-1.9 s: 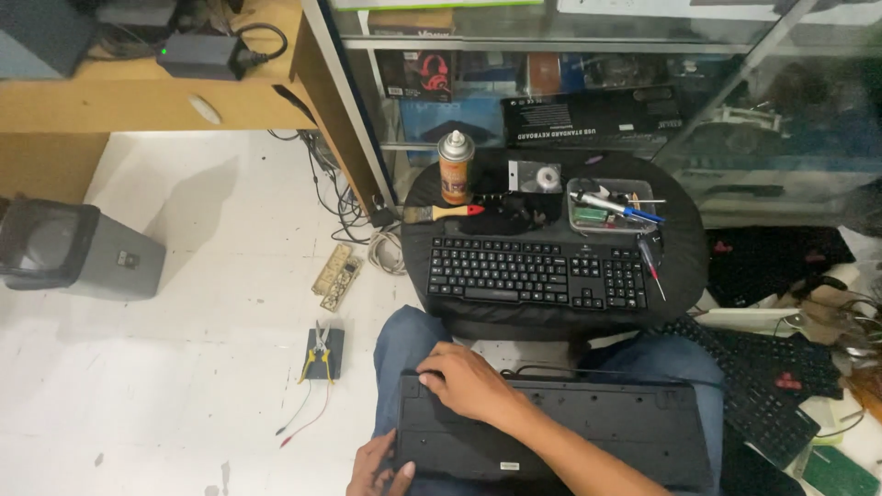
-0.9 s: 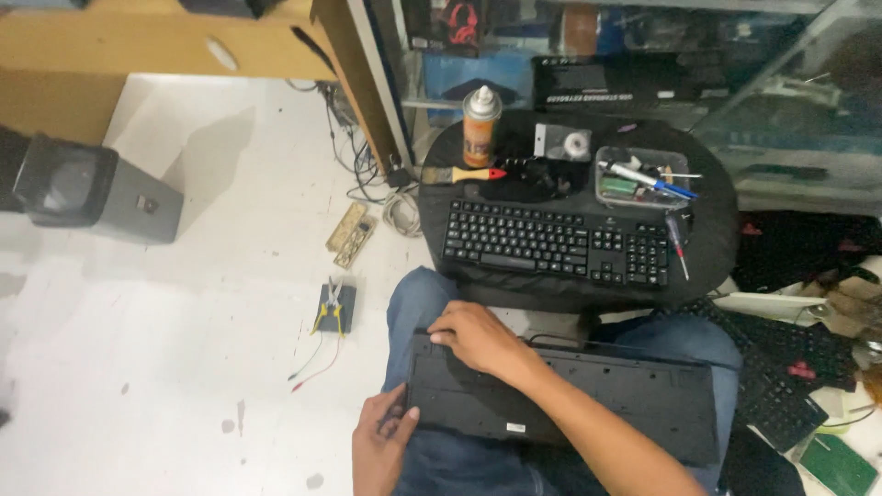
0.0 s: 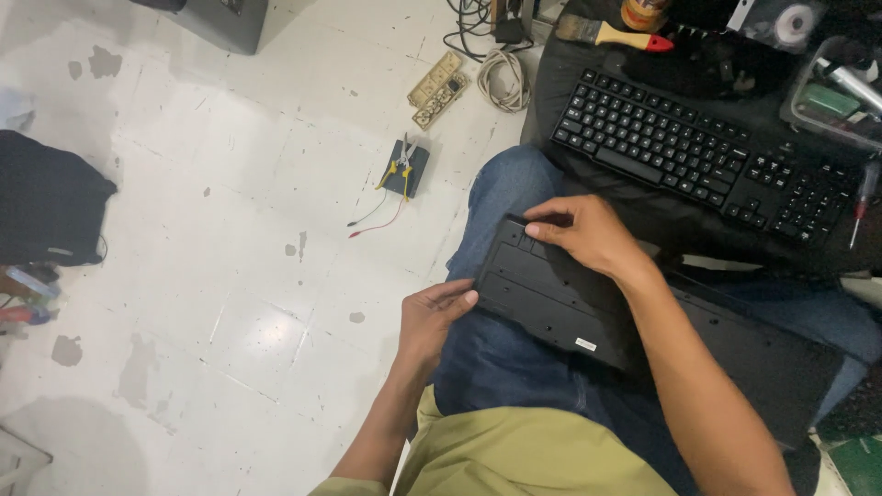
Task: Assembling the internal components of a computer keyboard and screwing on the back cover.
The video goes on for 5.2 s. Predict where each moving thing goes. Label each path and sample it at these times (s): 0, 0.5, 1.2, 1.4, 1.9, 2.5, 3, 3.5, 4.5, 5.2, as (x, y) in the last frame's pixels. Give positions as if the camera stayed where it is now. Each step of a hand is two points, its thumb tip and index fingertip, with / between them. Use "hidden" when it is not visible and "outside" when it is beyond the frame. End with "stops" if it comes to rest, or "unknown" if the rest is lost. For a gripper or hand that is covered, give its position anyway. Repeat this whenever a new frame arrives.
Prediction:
black keyboard with white sticker on its back cover: (650, 328) (648, 327) (635, 325) (627, 320) (660, 299) (687, 273) (646, 307) (637, 299) stops
left hand: (477, 293)/(469, 281) (482, 294)/(470, 274) (493, 225)/(482, 222) (487, 223)/(479, 226) (514, 204)/(508, 205) (526, 194)/(517, 171) (508, 237)/(507, 201) (501, 225)/(505, 185) (514, 219)/(519, 173) (510, 206)/(517, 175)
right hand: (525, 227)/(524, 212) (535, 219)/(533, 205) (847, 393)/(830, 385) (834, 379)/(821, 379) outside/(860, 340) outside (821, 375)/(819, 358) (765, 363)/(837, 357) (728, 297)/(723, 286) (707, 277)/(699, 276)

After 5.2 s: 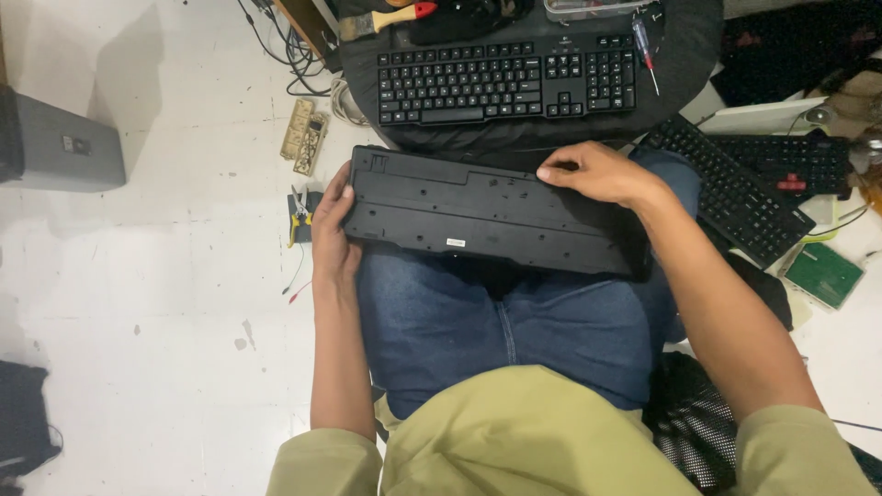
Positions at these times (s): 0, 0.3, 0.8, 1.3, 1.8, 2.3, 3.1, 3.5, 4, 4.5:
right hand: (536, 171)/(539, 175) (535, 176)/(541, 178) (513, 175)/(519, 173) (416, 158)/(421, 143) (387, 162)/(396, 159) (366, 155)/(372, 152) (435, 280)/(430, 297) (434, 243)/(422, 260) (431, 243)/(421, 259) (421, 266)/(420, 283)

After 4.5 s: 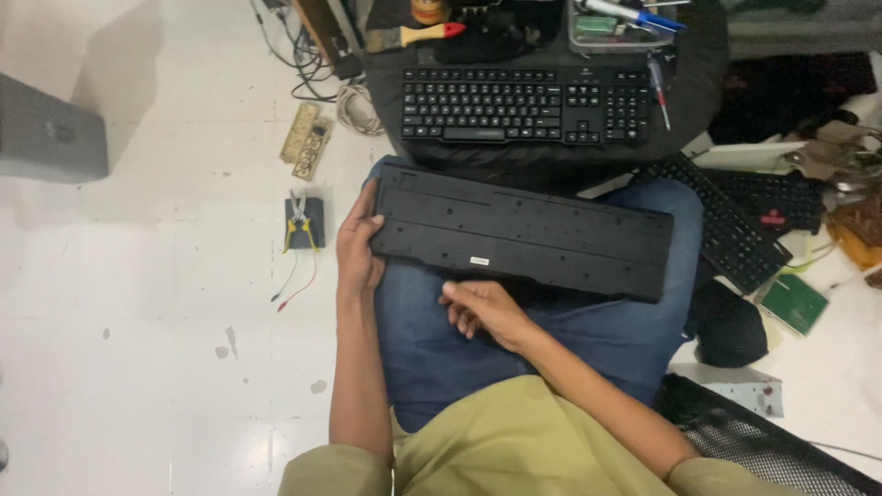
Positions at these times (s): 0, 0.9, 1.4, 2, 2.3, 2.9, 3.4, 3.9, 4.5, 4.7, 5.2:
black keyboard with white sticker on its back cover: (524, 234) (525, 233) (542, 217) (543, 209) (535, 229) (532, 271) (534, 274) (528, 281) (536, 269) stops
left hand: (380, 220)/(370, 184) (382, 219)/(370, 180) (433, 245)/(386, 161) (447, 237)/(396, 156) (421, 233)/(377, 179) (411, 268)/(379, 228) (386, 206)/(373, 220) (385, 206)/(379, 231) (497, 222)/(498, 226) (493, 222)/(493, 228) (458, 233)/(462, 230)
right hand: (445, 283)/(440, 300) (624, 278)/(678, 253) (622, 261)/(693, 217) (625, 258)/(698, 219) (626, 270)/(692, 240) (681, 286)/(685, 276) (705, 235)/(689, 253) (672, 227)/(674, 257) (555, 232)/(542, 232) (551, 234)/(546, 236) (624, 246)/(607, 240)

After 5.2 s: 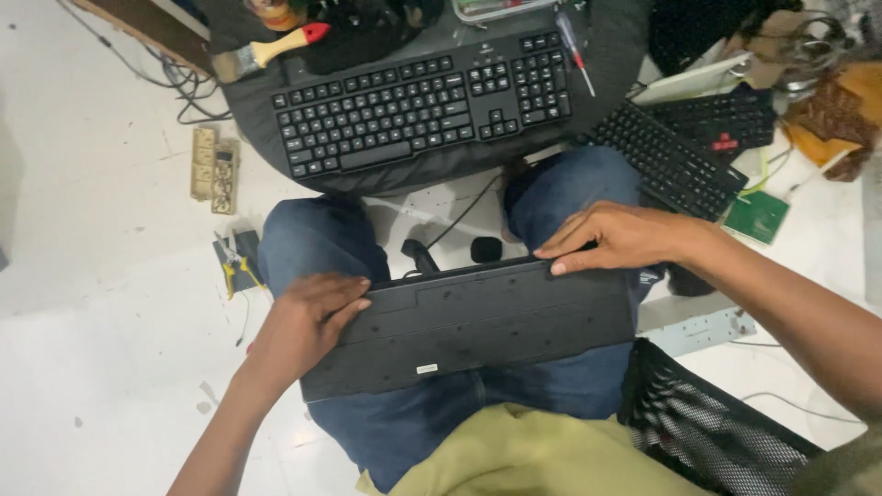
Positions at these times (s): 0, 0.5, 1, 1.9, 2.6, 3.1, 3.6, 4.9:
black keyboard with white sticker on its back cover: (466, 325) (467, 321) (457, 322) (450, 256) (457, 305) (449, 334) (450, 339) (455, 331)
left hand: (368, 301)/(375, 291) (320, 305)/(319, 287) (288, 348)/(308, 364) (273, 321)/(270, 292) (277, 374)/(278, 337) (263, 384)/(267, 342) (260, 380)/(264, 337) (263, 371)/(264, 332)
right hand: (553, 273)/(537, 264) (596, 257)/(584, 243) (624, 303)/(621, 274) (604, 231)/(615, 211) (615, 281)/(623, 259) (450, 382)/(447, 373) (440, 387)/(438, 390) (391, 401)/(395, 399)

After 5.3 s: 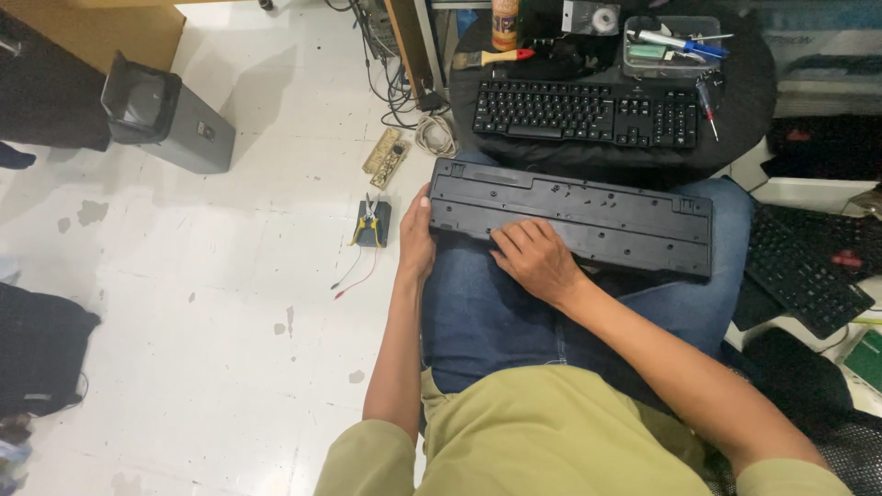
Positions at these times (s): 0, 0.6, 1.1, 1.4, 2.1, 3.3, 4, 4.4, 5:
left hand: (423, 197)/(429, 184) (436, 217)/(434, 184) (437, 219)/(434, 184) (436, 220)/(432, 184) (437, 221)/(433, 183) (436, 233)/(430, 208) (427, 196)/(426, 227) (432, 190)/(427, 219) (430, 199)/(419, 224)
right hand: (493, 247)/(495, 237) (478, 243)/(483, 239) (481, 236)/(488, 237) (689, 184)/(696, 176) (707, 261)/(720, 252) (710, 290)/(712, 281) (730, 225)/(720, 261) (731, 211)/(723, 254) (708, 223)/(722, 265)

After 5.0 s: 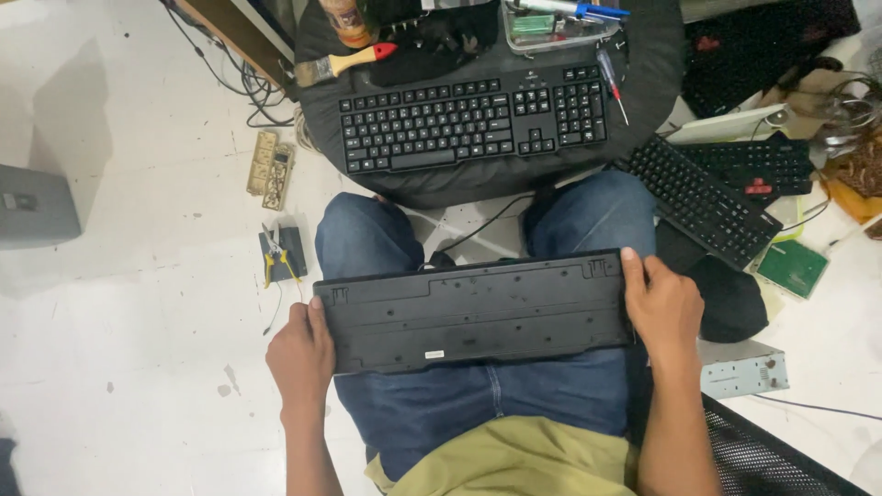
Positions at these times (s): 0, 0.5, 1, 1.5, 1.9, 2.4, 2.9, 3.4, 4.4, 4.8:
screwdriver with clear and red handle: (613, 87) (613, 87) (608, 78) (612, 73) (722, 99) (662, 343) (653, 341) (680, 333) (623, 284) (575, 300)
left hand: (314, 304)/(312, 332) (313, 288)/(306, 302) (494, 294)/(504, 292) (497, 296)/(516, 295) (486, 313)/(526, 296) (566, 347)/(544, 339) (570, 344)/(546, 345) (558, 350)/(561, 353) (514, 308)/(523, 296) (539, 327)/(539, 300)
right hand: (628, 255)/(648, 296) (638, 115)/(648, 101) (626, 87)/(611, 73) (609, 82)/(618, 62) (720, 98)/(735, 77) (663, 353)/(683, 318) (650, 348)/(675, 316) (684, 340)/(689, 308) (626, 283)/(670, 248) (596, 300)/(619, 274)

